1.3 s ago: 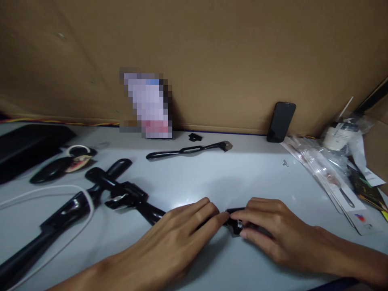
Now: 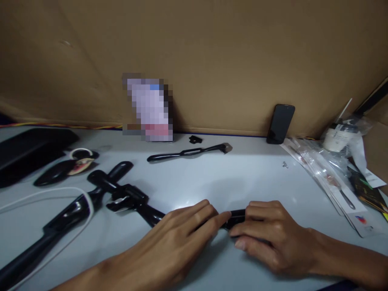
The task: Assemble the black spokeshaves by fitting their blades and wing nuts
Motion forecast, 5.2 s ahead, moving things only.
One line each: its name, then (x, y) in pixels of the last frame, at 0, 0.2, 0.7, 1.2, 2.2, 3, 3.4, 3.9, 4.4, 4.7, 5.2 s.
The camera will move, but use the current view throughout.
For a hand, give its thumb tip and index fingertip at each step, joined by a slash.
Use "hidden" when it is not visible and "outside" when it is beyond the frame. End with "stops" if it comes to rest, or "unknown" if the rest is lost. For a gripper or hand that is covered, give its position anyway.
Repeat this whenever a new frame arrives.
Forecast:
black spokeshave: (235, 220) (239, 222) (236, 219) (238, 222) (236, 222) (237, 220) (237, 219) (233, 211) (240, 195) stops
silver wing nut: (239, 226) (239, 226) (239, 226) (238, 227) (237, 228) (238, 224) (236, 224) (231, 215) (240, 196) (240, 196) (240, 199)
left hand: (196, 226)/(230, 216) (199, 227)/(230, 214) (195, 229)/(228, 214) (193, 229)/(229, 214) (190, 232)/(230, 228) (190, 232)/(233, 224) (203, 225)/(230, 207) (229, 222)/(227, 209) (235, 202)/(235, 191) (236, 204)/(237, 191) (236, 205)/(237, 193)
right hand: (235, 240)/(234, 240) (241, 224)/(246, 234) (236, 232)/(237, 234) (246, 214)/(242, 223) (244, 257)/(244, 216) (242, 231)/(236, 218) (240, 234)/(233, 216) (238, 223)/(234, 207) (253, 205)/(255, 202) (255, 203)/(250, 196) (255, 201)/(241, 188)

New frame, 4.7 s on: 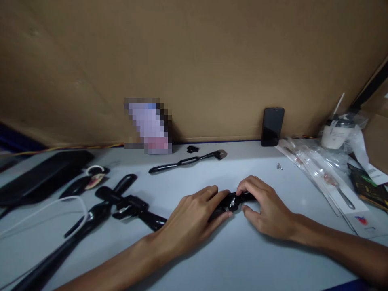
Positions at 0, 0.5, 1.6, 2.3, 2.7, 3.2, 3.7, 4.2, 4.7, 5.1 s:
left hand: (229, 211)/(231, 199) (229, 212)/(231, 200) (228, 214)/(230, 202) (228, 214)/(228, 204) stops
right hand: (246, 209)/(240, 203) (246, 208)/(231, 195) (241, 212)/(236, 216) (242, 211)/(239, 215) (242, 199)/(240, 199) (248, 204)/(222, 202) (244, 206)/(236, 216) (242, 208)/(231, 204) (243, 207)/(235, 206) (234, 208)/(236, 211)

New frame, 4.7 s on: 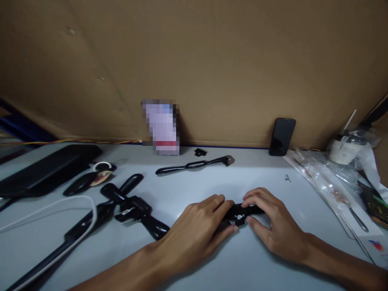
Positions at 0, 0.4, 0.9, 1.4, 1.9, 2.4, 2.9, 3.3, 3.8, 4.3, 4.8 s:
black spokeshave: (238, 213) (238, 214) (235, 218) (223, 217) (163, 191) stops
silver wing nut: (239, 217) (239, 219) hidden hidden hidden (159, 191) stops
black spokeshave: (196, 165) (196, 165) (196, 165) (195, 165) (247, 188) (250, 199) (245, 205) (243, 214) (244, 214) (243, 214) (242, 219)
slotted steel blade: (230, 160) (230, 160) (230, 160) (230, 160) (230, 160) (237, 165) (244, 169) (243, 173) (252, 183) (253, 181) (254, 186)
left hand: (235, 223)/(235, 213) (234, 224)/(235, 214) (237, 230)/(235, 221) (247, 266)/(242, 241) (186, 181)/(202, 167) (234, 225)/(233, 223) (222, 223)/(230, 221) (229, 223)/(231, 230) (232, 222)/(233, 219) (230, 220)/(233, 219) (224, 220)/(231, 221)
right hand: (252, 217)/(244, 215) (242, 217)/(244, 220) (239, 214)/(238, 227) (209, 174)/(203, 162) (278, 203)/(256, 197) (206, 152)/(209, 152) (253, 170)/(250, 170) (246, 181)/(241, 178) (252, 187)/(251, 183) (256, 181)/(256, 187) (254, 192)/(253, 185)

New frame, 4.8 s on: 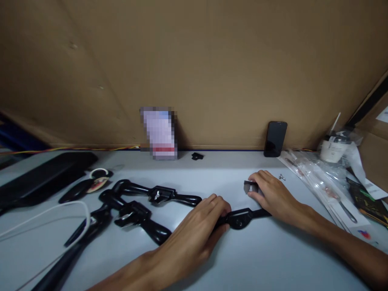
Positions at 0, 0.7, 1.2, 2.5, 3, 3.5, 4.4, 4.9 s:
slotted steel blade: (250, 187) (254, 190) (256, 187) (254, 183) (252, 185) (256, 193) (244, 255) (244, 255)
left hand: (222, 220)/(229, 221) (224, 221)/(232, 221) (224, 221)/(232, 221) (225, 220)/(233, 222) (225, 222)/(233, 222) (225, 220)/(232, 222) (219, 226)/(227, 236) (220, 227)/(226, 236)
right hand: (251, 193)/(249, 186) (264, 194)/(258, 193) (260, 192)/(261, 191) (263, 180)/(254, 181) (253, 190)/(258, 186) (261, 199)/(256, 185) (240, 183)/(235, 185) (196, 166)/(199, 164)

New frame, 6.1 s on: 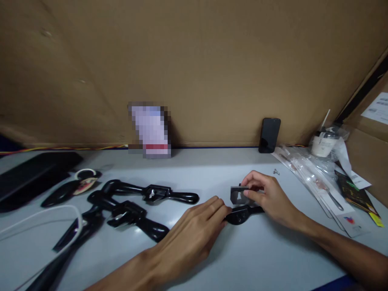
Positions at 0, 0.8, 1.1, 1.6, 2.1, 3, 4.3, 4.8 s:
slotted steel blade: (239, 195) (240, 218) (241, 218) hidden hidden hidden hidden hidden
small black cap plate: hidden (248, 186) (249, 188) (238, 214) (242, 215) (239, 217) (241, 217) (242, 218)
left hand: (222, 216)/(231, 221) (218, 218)/(233, 227) (219, 218)/(232, 227) (220, 219)/(233, 225) (218, 218)/(236, 223) (220, 220)/(230, 227) (224, 230)/(237, 230) (223, 231)/(237, 232)
right hand: (245, 191)/(243, 188) (249, 189)/(249, 189) (255, 190)/(251, 190) (240, 215)/(239, 214) (273, 170)/(276, 173) (242, 229)/(233, 215) (248, 227)/(238, 222) (247, 227)/(238, 223)

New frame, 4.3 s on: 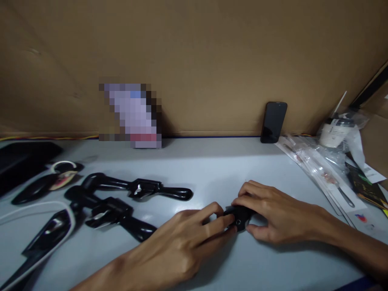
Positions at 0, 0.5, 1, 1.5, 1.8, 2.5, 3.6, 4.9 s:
black spokeshave: (239, 216) (240, 217) (238, 217) (240, 217) (240, 217) (241, 215) (236, 214) (239, 202)
small black cap plate: (240, 218) (241, 219) (240, 220) (242, 219) (242, 219) (243, 217) hidden (240, 204)
left hand: (220, 233)/(235, 231) (218, 234)/(235, 233) (218, 233)/(236, 235) (224, 231)/(242, 231) (221, 233)/(241, 233) (221, 237)/(236, 233) (225, 233)/(228, 236) (219, 216)/(229, 210)
right hand: (248, 226)/(237, 221) (247, 227)/(237, 222) (248, 229)/(236, 219) (249, 230)/(242, 223) (249, 230)/(241, 222) (252, 195)/(244, 185) (241, 215)/(245, 228) (243, 200)/(244, 211)

